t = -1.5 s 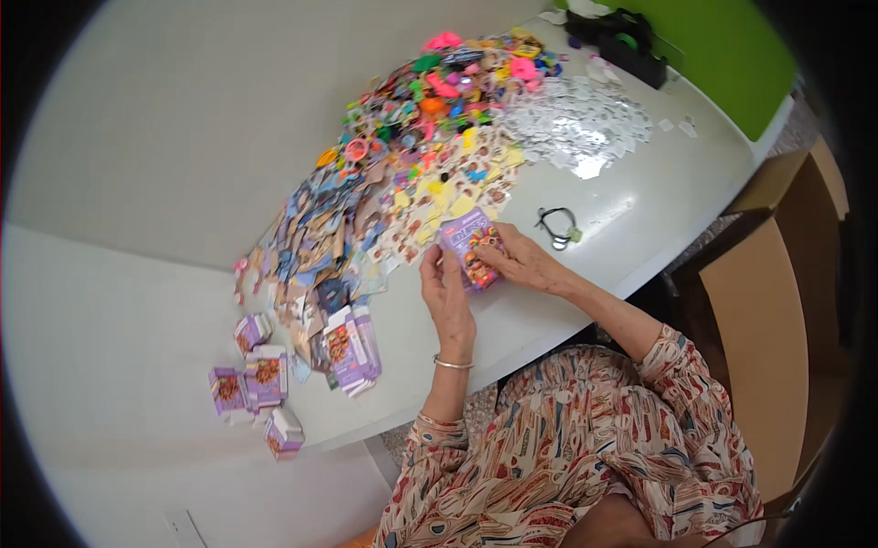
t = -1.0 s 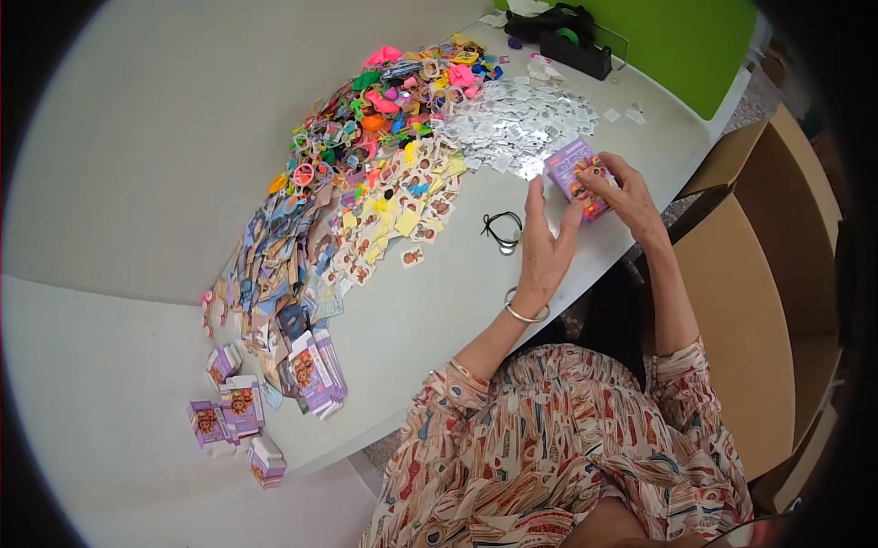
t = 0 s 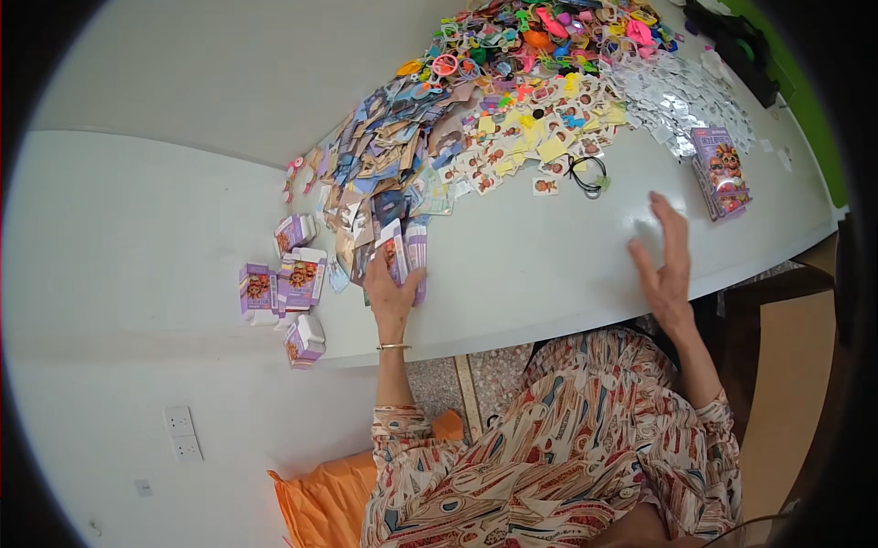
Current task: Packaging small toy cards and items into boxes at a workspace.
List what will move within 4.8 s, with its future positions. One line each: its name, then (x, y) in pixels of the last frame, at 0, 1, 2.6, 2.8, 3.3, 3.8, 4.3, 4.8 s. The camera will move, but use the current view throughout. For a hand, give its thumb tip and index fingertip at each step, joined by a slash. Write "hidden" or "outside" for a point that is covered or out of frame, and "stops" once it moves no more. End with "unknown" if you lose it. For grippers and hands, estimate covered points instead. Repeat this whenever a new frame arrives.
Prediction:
purple printed toy box: (392, 258) (598, 227) (633, 269) (623, 278) (623, 273) (627, 281) (671, 245) (669, 236)
left hand: (419, 270)/(384, 251) (567, 230)/(566, 213) (601, 276)/(615, 227) (587, 258)/(590, 231) (582, 241)/(585, 231) (581, 259)/(589, 231) (606, 218)/(605, 210) (574, 181)/(575, 174)
right hand: (640, 241)/(657, 200) (590, 244)/(609, 213) (607, 298)/(613, 259) (597, 301)/(608, 262) (603, 307)/(613, 267) (605, 302)/(614, 265) (630, 271)/(668, 214) (654, 267)/(681, 209)

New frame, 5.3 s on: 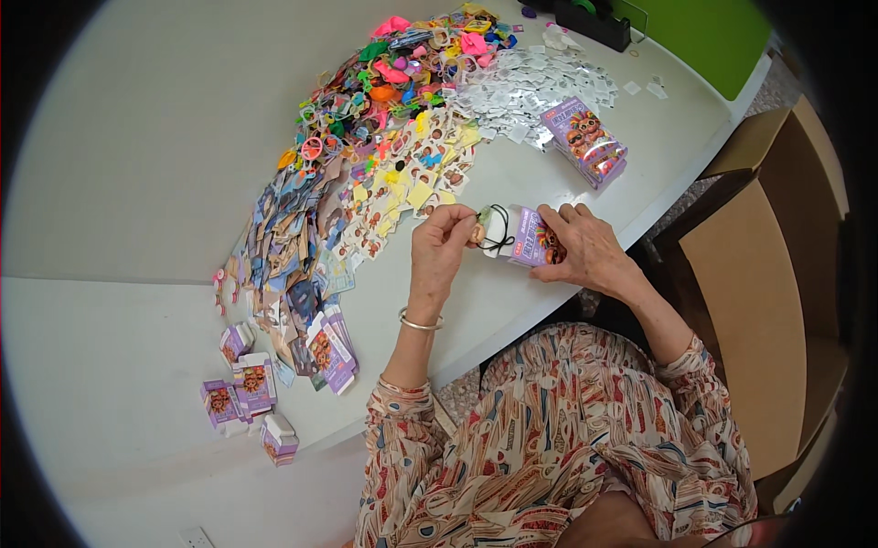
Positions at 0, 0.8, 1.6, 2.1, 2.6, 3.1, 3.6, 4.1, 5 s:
purple printed toy box: (538, 238) (534, 230) (535, 231) (545, 219) (545, 220) (545, 222) (545, 222) (547, 219) (520, 222)
small cartoon sticker: hidden (425, 231) (483, 211) (501, 220) stops
left hand: (473, 217)/(477, 215) (434, 232)/(420, 222) (482, 211)/(475, 208) (484, 141)/(478, 135) (505, 138)/(506, 138) (514, 135)/(512, 130) (518, 136)/(513, 132) (504, 145)/(500, 146) (341, 230)/(333, 225)
right hand: (542, 276)/(546, 212) (530, 265)/(551, 212) (534, 267)/(554, 216) (536, 256)/(567, 214) (535, 255)/(566, 214) (534, 254)/(564, 213) (536, 253)/(565, 213) (538, 250)/(568, 213) (519, 252)/(539, 206)

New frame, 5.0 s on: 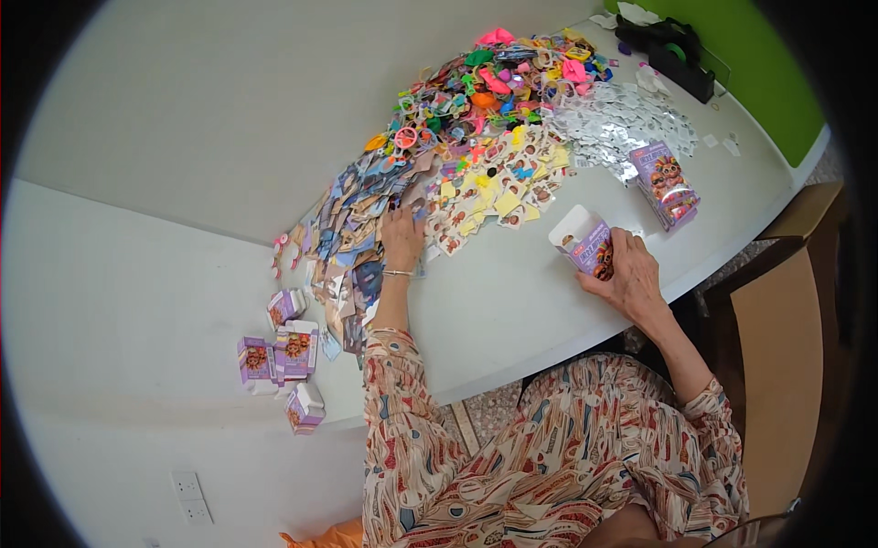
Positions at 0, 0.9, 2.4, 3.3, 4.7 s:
purple printed toy box: (593, 248) (593, 251) (593, 256) (606, 247) (610, 272)
blue portrait card: hidden (517, 225) (551, 230) (597, 233) hidden
left hand: (417, 221)/(411, 215) (453, 200)/(457, 201) (525, 226)/(519, 225) (572, 259)/(565, 232) (586, 270)/(591, 253)
right hand: (586, 276)/(612, 237) (583, 280)/(612, 247) (584, 287)/(611, 246) (589, 277)/(629, 210) (591, 294)/(618, 231)

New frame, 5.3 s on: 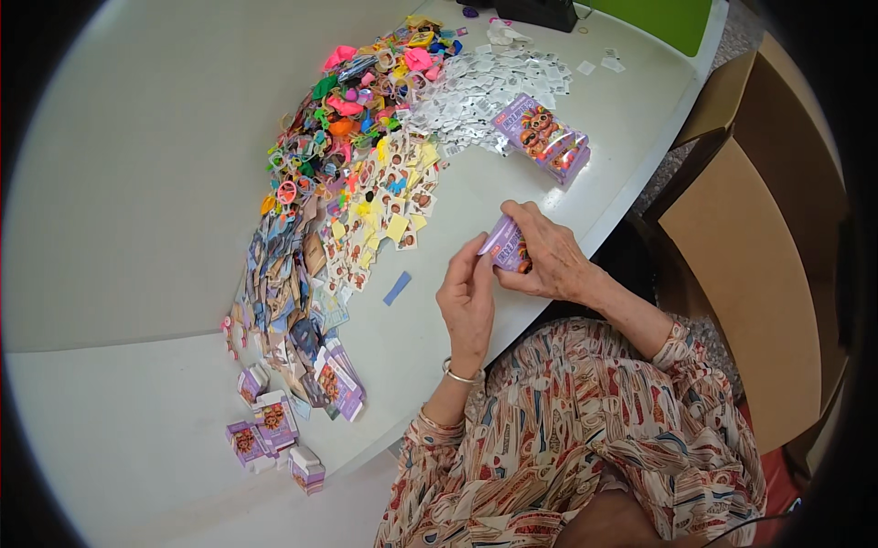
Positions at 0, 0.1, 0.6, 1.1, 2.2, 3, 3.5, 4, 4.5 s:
purple printed toy box: (508, 248) (508, 249) (512, 254) (516, 254) (575, 181) (575, 181) (610, 207) (566, 145) (493, 232)
purple printed toy box: (336, 382) (336, 382) (336, 382) (336, 382) (333, 376) (331, 366) (412, 310) (434, 304) (407, 319)
left hand: (478, 258)/(472, 234) (484, 259)/(483, 241) (492, 262)/(489, 240) (491, 267)/(497, 249) (370, 380)/(325, 378) (350, 371)/(315, 364) (439, 332)/(387, 305) (466, 330)/(412, 298) (480, 250)/(470, 213)
right hand: (504, 270)/(507, 205) (505, 272)/(508, 208) (509, 274)/(510, 210) (507, 278)/(511, 214) (487, 254)/(474, 187) (452, 320)/(447, 281) (594, 248)/(608, 185) (579, 169)/(546, 122) (536, 250)/(489, 239)

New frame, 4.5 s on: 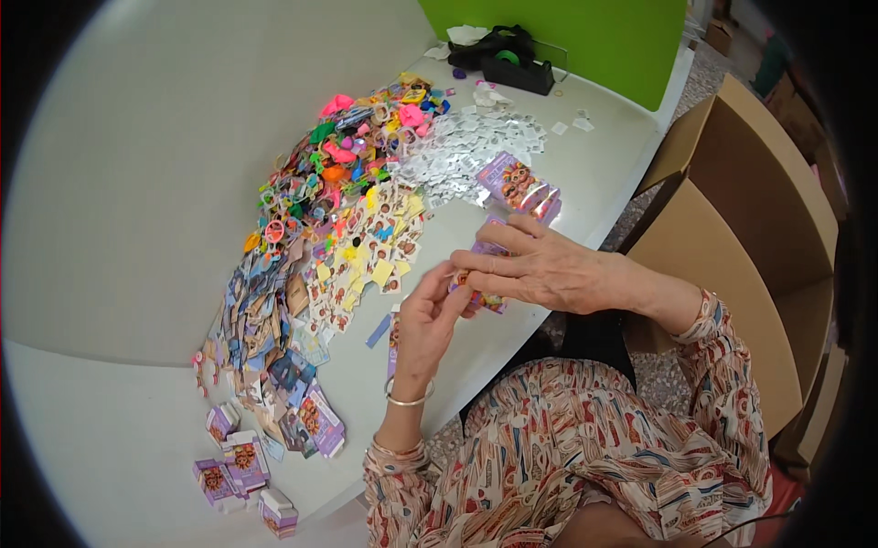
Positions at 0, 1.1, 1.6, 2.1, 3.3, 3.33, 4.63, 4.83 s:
purple printed toy box: (483, 270) (538, 168) stops
purple printed toy box: (394, 342) (394, 342) (394, 342) (420, 329) (458, 295) (455, 295) (480, 323) (487, 329)
left hand: (468, 289)/(457, 258) (541, 157)/(498, 167) (508, 165)/(528, 162) (446, 355)/(399, 319) (442, 319)/(426, 301) (444, 319)/(426, 299) (480, 336)/(452, 299) (455, 325)/(455, 309)
right hand: (518, 289)/(478, 278) (554, 142)/(539, 163) (551, 142)/(547, 157) (599, 144)/(579, 147) (477, 327)/(482, 271) (477, 329)/(481, 276) (481, 318)/(480, 322) (479, 315)/(481, 323)

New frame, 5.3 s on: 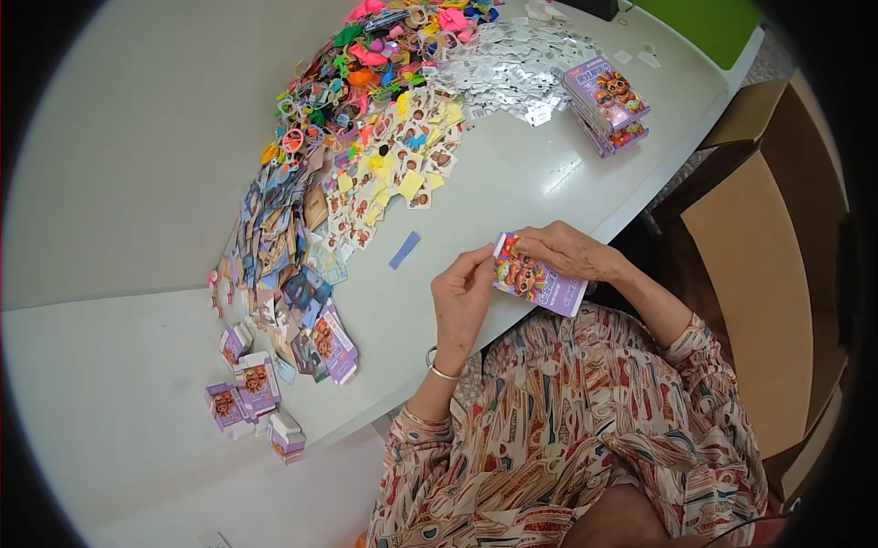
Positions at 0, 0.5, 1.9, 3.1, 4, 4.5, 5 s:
purple printed toy box: (536, 274) (537, 277) (511, 200) (520, 211) (531, 220) (537, 221) (498, 237)
left hand: (488, 263)/(490, 247) (494, 275)/(481, 247) (478, 256)/(496, 243) (491, 260)/(480, 235) (489, 267)/(496, 246) (495, 272)/(504, 250) (351, 264)/(329, 258)
right hand: (519, 247)/(513, 251) (516, 248)/(513, 246) (507, 227)/(476, 196) (504, 235)/(484, 208) (508, 261)/(493, 211) (510, 269)/(501, 222) (497, 275)/(497, 205)

